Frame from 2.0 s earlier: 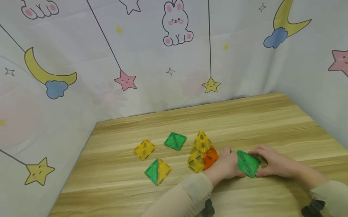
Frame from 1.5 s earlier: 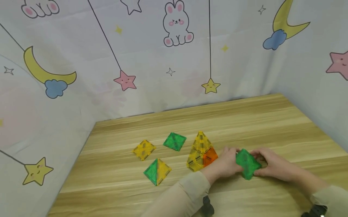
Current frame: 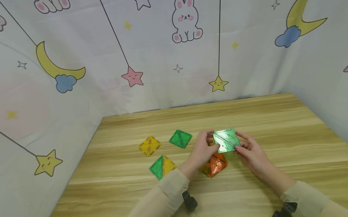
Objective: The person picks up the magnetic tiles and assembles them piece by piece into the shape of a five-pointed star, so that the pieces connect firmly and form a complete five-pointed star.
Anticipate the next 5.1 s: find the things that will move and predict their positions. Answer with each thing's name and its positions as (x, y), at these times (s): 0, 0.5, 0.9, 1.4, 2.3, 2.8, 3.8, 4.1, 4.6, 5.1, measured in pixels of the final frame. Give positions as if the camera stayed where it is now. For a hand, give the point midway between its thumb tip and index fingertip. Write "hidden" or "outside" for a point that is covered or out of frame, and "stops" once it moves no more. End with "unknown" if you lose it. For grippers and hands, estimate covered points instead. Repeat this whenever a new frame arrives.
green magnetic tile pair: (226, 140) (225, 147) (226, 151) (226, 153) (234, 152) (242, 148) (239, 148) (246, 147) stops
green magnetic tile pair: (181, 139) (181, 139) (181, 139) (181, 139) (184, 138) (192, 147) (199, 171) stops
yellow and orange magnetic tile assembly: (213, 163) (213, 163) (213, 163) (213, 163) (217, 153) (225, 148) stops
left hand: (214, 137) (217, 146) (217, 149) (211, 147) (183, 140) (191, 152) (196, 175) (195, 172) (188, 169) (188, 171)
right hand: (230, 138) (229, 142) (229, 145) (227, 147) (237, 145) (245, 141) (231, 152) (220, 162) (207, 169) (202, 170)

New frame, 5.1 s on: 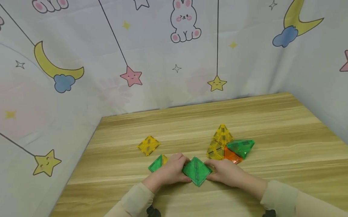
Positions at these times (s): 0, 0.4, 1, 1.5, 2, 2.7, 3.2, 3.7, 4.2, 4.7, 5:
green magnetic tile pair: (197, 171) (196, 169) (205, 158) (223, 153) (235, 156) (237, 159) stops
green and yellow magnetic tile pair: (159, 163) (159, 163) (159, 163) (159, 163) (159, 163) (159, 163) (159, 163) (159, 163) (159, 163) (165, 166) (167, 166)
left hand: (187, 170) (187, 166) (193, 152) (209, 150) (219, 156) (217, 159) (201, 154) (187, 154) (168, 154) (160, 163) (161, 164)
right hand: (201, 169) (201, 167) (207, 154) (222, 149) (231, 155) (233, 159) (230, 154) (217, 151) (201, 153) (189, 163) (188, 166)

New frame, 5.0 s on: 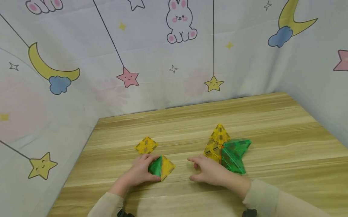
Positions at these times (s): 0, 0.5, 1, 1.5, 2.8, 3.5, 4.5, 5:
green and yellow magnetic tile pair: (162, 168) (178, 168) (178, 169) (177, 169) (188, 152) (206, 155) (213, 157) (212, 156)
left hand: (159, 165) (174, 166) (171, 168) (171, 162) (178, 146) (197, 155) (203, 161) (202, 161)
right hand: (185, 167) (185, 168) (184, 167) (182, 164) (196, 148) (209, 149) (218, 147) (216, 146)

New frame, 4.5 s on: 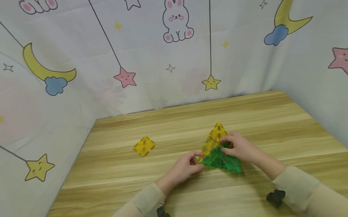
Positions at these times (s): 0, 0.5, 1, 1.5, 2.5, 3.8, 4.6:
yellow magnetic tile pair: (144, 146) (144, 146) (144, 146) (144, 146) (148, 148) (158, 166) (157, 167)
left hand: (201, 160) (200, 160) (185, 154) (176, 154) (146, 151) (155, 166) (152, 166)
right hand: (216, 146) (213, 145) (199, 143) (183, 143) (176, 147) (160, 165) (163, 165)

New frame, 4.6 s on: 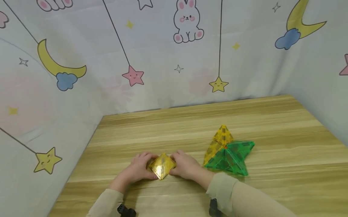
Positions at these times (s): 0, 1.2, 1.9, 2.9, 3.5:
yellow magnetic tile pair: (162, 166) (171, 157) (187, 144) (204, 141) (208, 142)
left hand: (157, 165) (165, 146) (177, 144) (192, 132) (196, 134)
right hand: (167, 164) (169, 149) (188, 137) (207, 138) (213, 139)

